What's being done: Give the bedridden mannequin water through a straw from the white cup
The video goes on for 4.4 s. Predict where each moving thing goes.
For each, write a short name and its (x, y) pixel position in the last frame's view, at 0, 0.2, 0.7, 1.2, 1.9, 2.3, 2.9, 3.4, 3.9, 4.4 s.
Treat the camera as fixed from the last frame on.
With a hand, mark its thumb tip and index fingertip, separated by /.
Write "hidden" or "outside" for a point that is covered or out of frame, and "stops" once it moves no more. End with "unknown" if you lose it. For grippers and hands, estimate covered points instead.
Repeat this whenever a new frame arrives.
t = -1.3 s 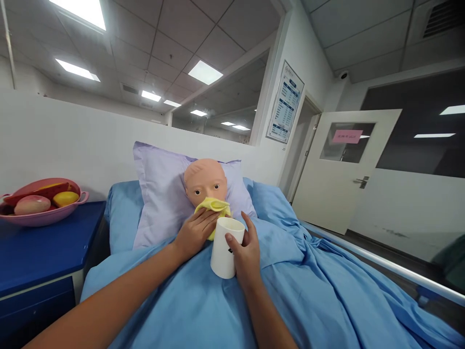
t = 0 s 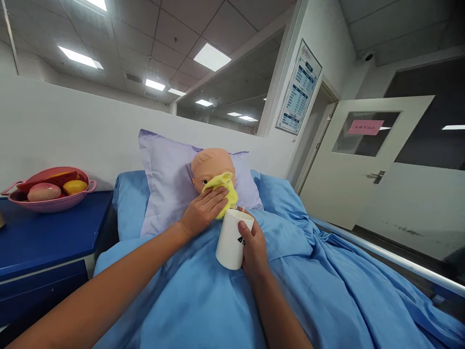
white cup with straw: (233, 239) (230, 241) (226, 246) (225, 245) (225, 243) (225, 243) (224, 244) (225, 244) (224, 243) (230, 240)
yellow cloth: (222, 192) (209, 207) (183, 235) (184, 236) (183, 237) (183, 237) (183, 237) (183, 237) (183, 237) (204, 191)
left hand: (221, 208)/(231, 201) (204, 221)/(216, 213) (182, 232)/(185, 227) (181, 235)/(182, 230) (180, 235)/(182, 230) (180, 235)/(181, 231) (180, 235)/(182, 230) (181, 236)/(182, 231) (182, 237)/(182, 232) (200, 200)/(194, 185)
right hand: (238, 220)/(239, 208) (234, 221)/(235, 208) (229, 227)/(224, 215) (230, 223)/(224, 214) (231, 220)/(225, 214) (231, 220)/(225, 213) (231, 220)/(225, 214) (231, 221)/(225, 214) (230, 220)/(225, 213) (246, 222)/(242, 212)

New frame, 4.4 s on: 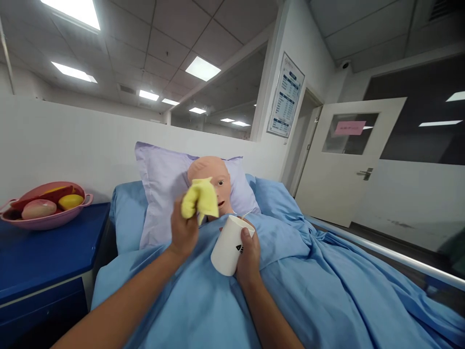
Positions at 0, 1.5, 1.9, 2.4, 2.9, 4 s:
white cup with straw: (230, 246) (232, 245) (232, 245) (230, 247) (232, 247) (190, 235)
yellow cloth: (201, 200) (218, 212) (230, 196) (223, 209) (233, 201) (19, 236)
left hand: (198, 208)/(192, 194) (217, 224)/(229, 217) (232, 209)/(244, 202) (221, 220)/(230, 212) (237, 214)/(244, 208) (14, 226)/(28, 225)
right hand: (243, 227)/(239, 218) (245, 225)/(240, 218) (246, 225)/(240, 218) (242, 225)/(238, 219) (247, 224)/(241, 219) (174, 218)/(192, 214)

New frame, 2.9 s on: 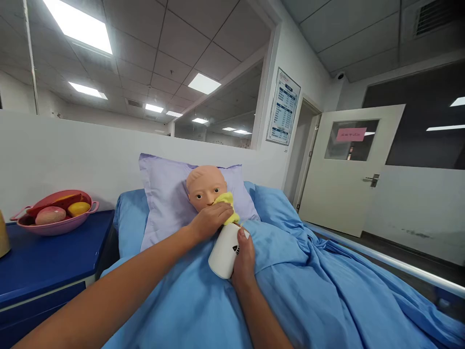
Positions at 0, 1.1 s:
white cup with straw: (227, 251) (187, 239)
yellow cloth: (227, 207) (34, 239)
left hand: (231, 219)/(237, 213) (30, 230)/(42, 229)
right hand: (240, 229)/(235, 225) (173, 223)/(190, 220)

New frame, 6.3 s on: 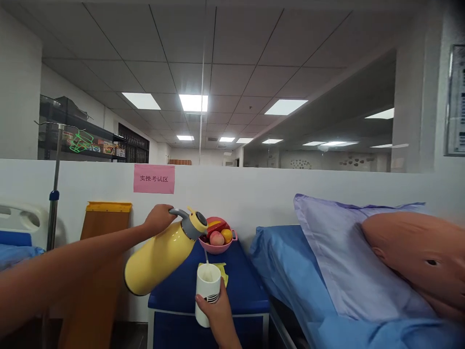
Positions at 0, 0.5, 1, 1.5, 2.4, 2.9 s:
white cup with straw: (207, 295) (194, 321) (194, 339) (194, 344) (198, 347) (200, 346)
yellow thermos jug with grey handle: (163, 255) (142, 272) (153, 290) (160, 286) (170, 284) (175, 283)
left hand: (174, 214)/(172, 220) (177, 240)/(176, 244) (188, 261)/(187, 262) (191, 268)/(189, 267) (200, 271)/(199, 270) (206, 271)/(204, 270)
right hand: (199, 295)/(209, 275) (187, 333)/(195, 302) (187, 344)/(196, 307) (185, 348)/(195, 308) (186, 341)/(201, 308) (190, 341)/(204, 310)

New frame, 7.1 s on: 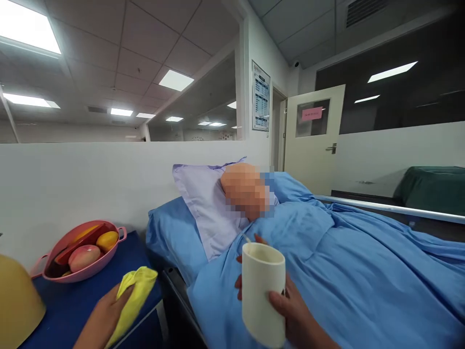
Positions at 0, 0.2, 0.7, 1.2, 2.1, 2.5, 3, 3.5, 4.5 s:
white cup with straw: (263, 294) (276, 262) (289, 236) (286, 235) stops
yellow cloth: hidden (179, 285) (250, 232) (252, 235) (252, 237) stops
right hand: (271, 289)/(247, 250) (281, 257)/(270, 224) (287, 224)/(282, 209) (287, 226)/(282, 211) (284, 225)/(278, 209) (285, 225)/(279, 210) stops

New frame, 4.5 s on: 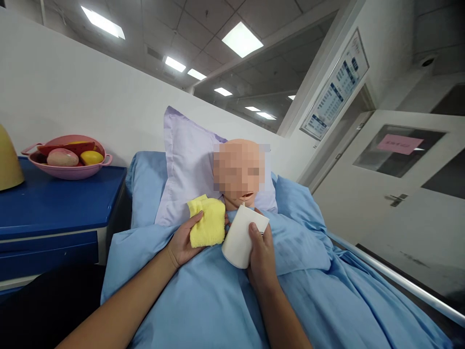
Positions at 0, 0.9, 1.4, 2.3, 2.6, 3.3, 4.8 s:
white cup with straw: (243, 237) (242, 237) (242, 238) (256, 238) (262, 238) stops
yellow cloth: (207, 221) (206, 221) (206, 222) (225, 183) (262, 196) (259, 206) (242, 212)
left hand: (204, 212)/(219, 210) (204, 212)/(219, 211) (205, 212)/(219, 211) (231, 197)/(230, 183) (263, 206)/(277, 194) (257, 213)/(269, 201) (239, 220)/(260, 211)
right hand: (251, 221)/(255, 210) (250, 221)/(247, 215) (249, 222)/(246, 216) (264, 226)/(268, 218) (277, 225)/(274, 220) (275, 223)/(274, 218) (272, 223)/(269, 219)

